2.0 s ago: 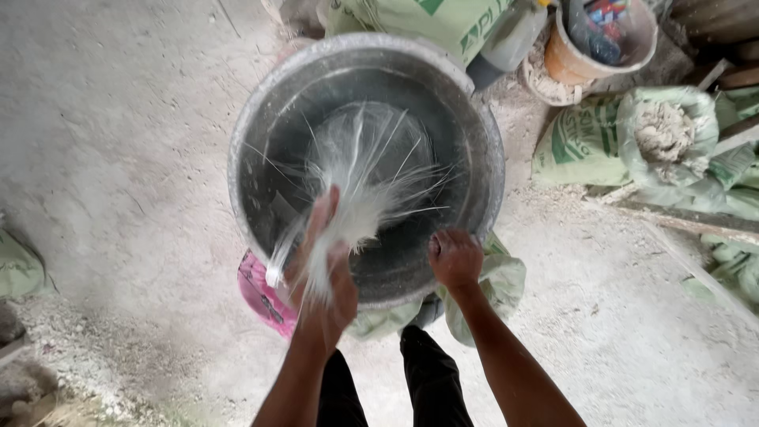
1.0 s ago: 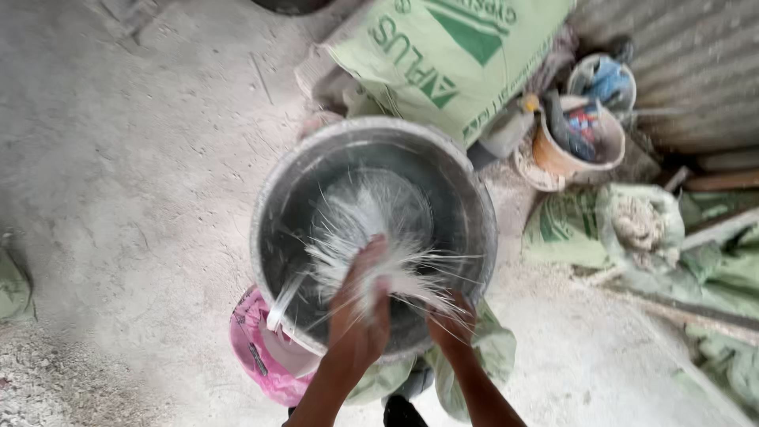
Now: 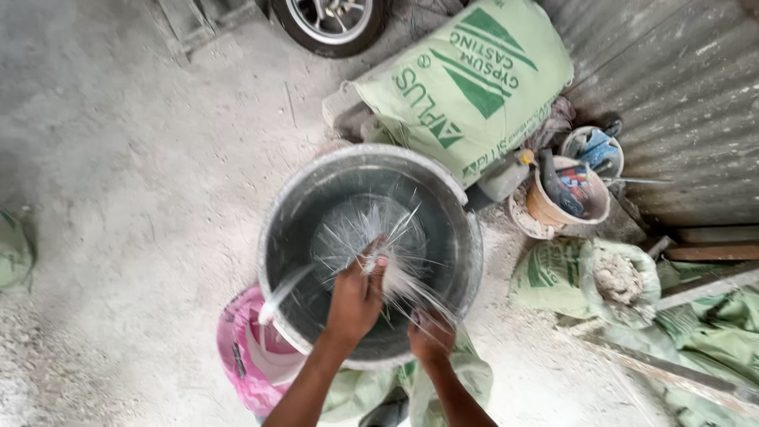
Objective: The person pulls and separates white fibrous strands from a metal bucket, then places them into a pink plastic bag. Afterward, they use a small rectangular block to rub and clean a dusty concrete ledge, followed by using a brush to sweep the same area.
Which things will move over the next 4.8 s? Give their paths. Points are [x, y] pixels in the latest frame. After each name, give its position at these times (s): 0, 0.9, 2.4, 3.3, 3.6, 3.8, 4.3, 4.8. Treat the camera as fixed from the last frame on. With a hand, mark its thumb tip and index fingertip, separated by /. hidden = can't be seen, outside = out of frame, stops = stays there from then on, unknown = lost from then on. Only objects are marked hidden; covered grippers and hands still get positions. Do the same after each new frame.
bunch of loose white fibers: [382, 255] [365, 253] [420, 251] [405, 246] [380, 243] [380, 243] [380, 243] [390, 234]
left hand: [377, 267]/[379, 245] [360, 256]/[364, 235] [365, 244]/[373, 226] [356, 252]/[360, 221] [364, 263]/[359, 233] [370, 294]/[362, 280] [370, 227]/[340, 214] [381, 252]/[372, 244]
right hand: [415, 319]/[417, 318] [421, 308]/[422, 295] [434, 247]/[442, 243] [419, 254]/[426, 251] [407, 277]/[413, 253] [427, 293]/[432, 272] [448, 319]/[440, 310] [437, 303]/[432, 295]

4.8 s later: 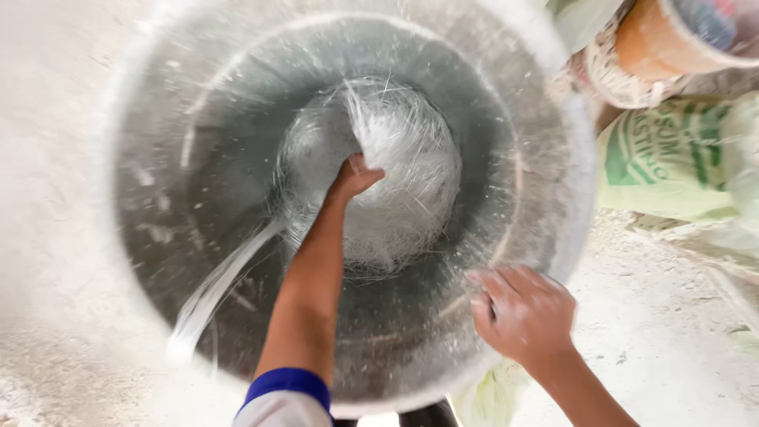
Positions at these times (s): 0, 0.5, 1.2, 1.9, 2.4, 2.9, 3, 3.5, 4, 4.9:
bunch of loose white fibers: [389, 154] [353, 234] [372, 222] [320, 240] [354, 244] [352, 202] [387, 215] [374, 162] [385, 173] [330, 196]
left hand: [382, 173]/[367, 161] [351, 228]/[342, 200] [247, 204]/[271, 184] [195, 267]/[237, 242] [189, 281]/[246, 243] [155, 339]/[222, 284] [118, 415]/[182, 418] [183, 325]/[258, 298] [323, 367]/[316, 239] [327, 329]/[296, 287]
right hand: [492, 288]/[480, 273] [447, 233]/[456, 121] [517, 185]/[519, 170] [507, 280]/[508, 246] [507, 283]/[550, 202] [484, 268]/[483, 227] [609, 224]/[553, 184] [508, 320]/[491, 180] [452, 333]/[446, 211] [433, 326]/[426, 266]

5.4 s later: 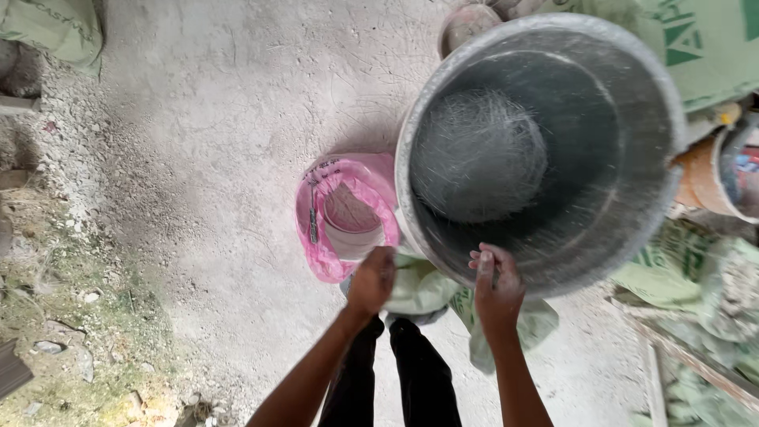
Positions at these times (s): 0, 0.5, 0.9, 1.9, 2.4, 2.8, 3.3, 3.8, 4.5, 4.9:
long white fiberglass strand: hidden hidden hidden [372, 248] [354, 263] [299, 280] [385, 158] [446, 294] [381, 197] [384, 176]
left hand: [389, 262]/[390, 252] [338, 209]/[332, 203] [346, 205]/[341, 199] [360, 310]/[351, 295] [328, 316]/[327, 285] [303, 270]/[341, 271] [418, 224]/[386, 222] [398, 366]/[403, 330] [346, 208]/[357, 197] [351, 198]/[345, 196]
right hand: [485, 256]/[485, 247] [453, 260]/[464, 249] [448, 246]/[452, 244] [349, 279]/[353, 259] [329, 317]/[327, 309] [283, 356]/[293, 348] [338, 355]/[377, 267] [567, 223]/[543, 226] [533, 337]/[506, 314] [456, 323]/[460, 296]

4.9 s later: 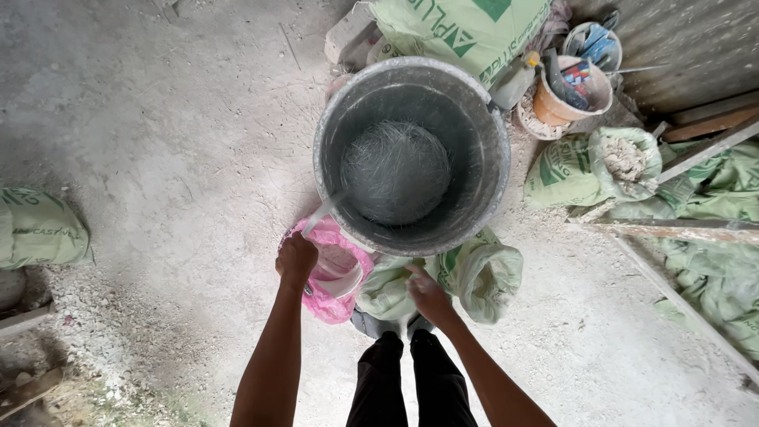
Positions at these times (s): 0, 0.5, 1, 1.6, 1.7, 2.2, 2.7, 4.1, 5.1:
long white fiberglass strand: [318, 216] [297, 226] [236, 221] [271, 209] [302, 218] [326, 216] [343, 209] [396, 258] hidden
left hand: [302, 240]/[300, 243] [280, 274]/[280, 279] [228, 268]/[236, 270] [284, 239]/[291, 240] [310, 249]/[317, 249] [289, 248]/[292, 251] [331, 237]/[301, 209] [465, 266]/[445, 243] outside
right hand: [408, 282]/[408, 266] [368, 272]/[363, 261] [397, 299]/[393, 292] [358, 262]/[356, 246] [328, 242]/[351, 199] [360, 207]/[356, 196] [357, 210]/[354, 200] [550, 364]/[541, 355] outside

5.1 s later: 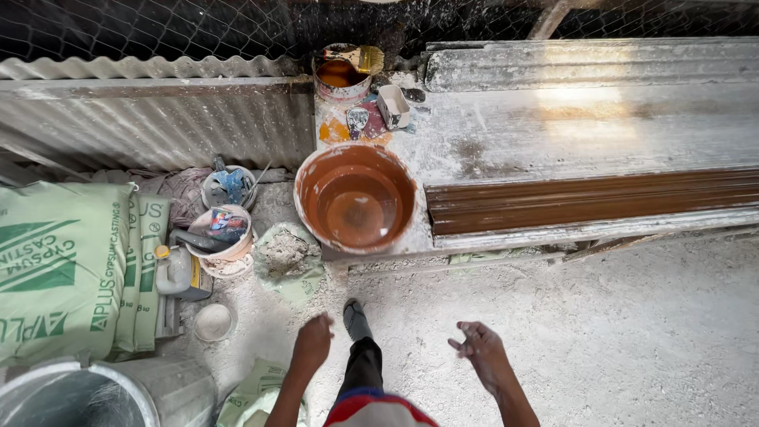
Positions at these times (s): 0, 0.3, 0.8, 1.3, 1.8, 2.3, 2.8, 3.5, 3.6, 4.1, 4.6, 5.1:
small rectangular plaster-coated container: [394, 107] [394, 107] [394, 107] [397, 96] [561, 112] [680, 191] outside outside outside outside outside outside
left hand: [325, 315]/[330, 324] [262, 207]/[268, 210] [356, 126]/[351, 128] [401, 111]/[399, 114] [546, 110]/[544, 110] [687, 192]/[657, 168] outside outside outside outside outside outside
right hand: [465, 325]/[458, 329] [458, 256]/[452, 258] [459, 193]/[453, 189] [515, 174]/[506, 176] [584, 105]/[558, 105] [706, 202]/[681, 202] outside outside outside outside outside outside

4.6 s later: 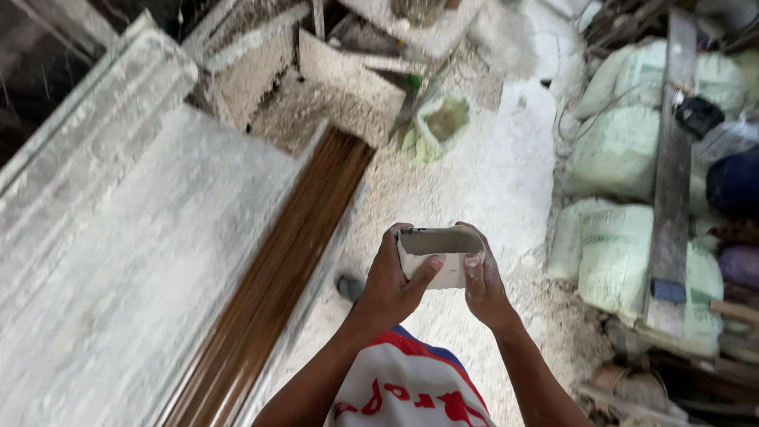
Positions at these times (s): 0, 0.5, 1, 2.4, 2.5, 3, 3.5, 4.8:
small rectangular plaster-coated container: [440, 256] [363, 69] [321, 7] outside outside outside outside outside
left hand: [439, 263]/[414, 231] [359, 68]/[336, 70] outside/[279, 23] outside/[309, 10] outside/[311, 14] outside/[305, 15] outside outside/[312, 14]
right hand: [474, 253]/[461, 228] [389, 71]/[376, 76] outside/[327, 15] outside/[323, 19] outside/[324, 20] outside/[317, 9] outside/[327, 6] [351, 5]/[350, 14]

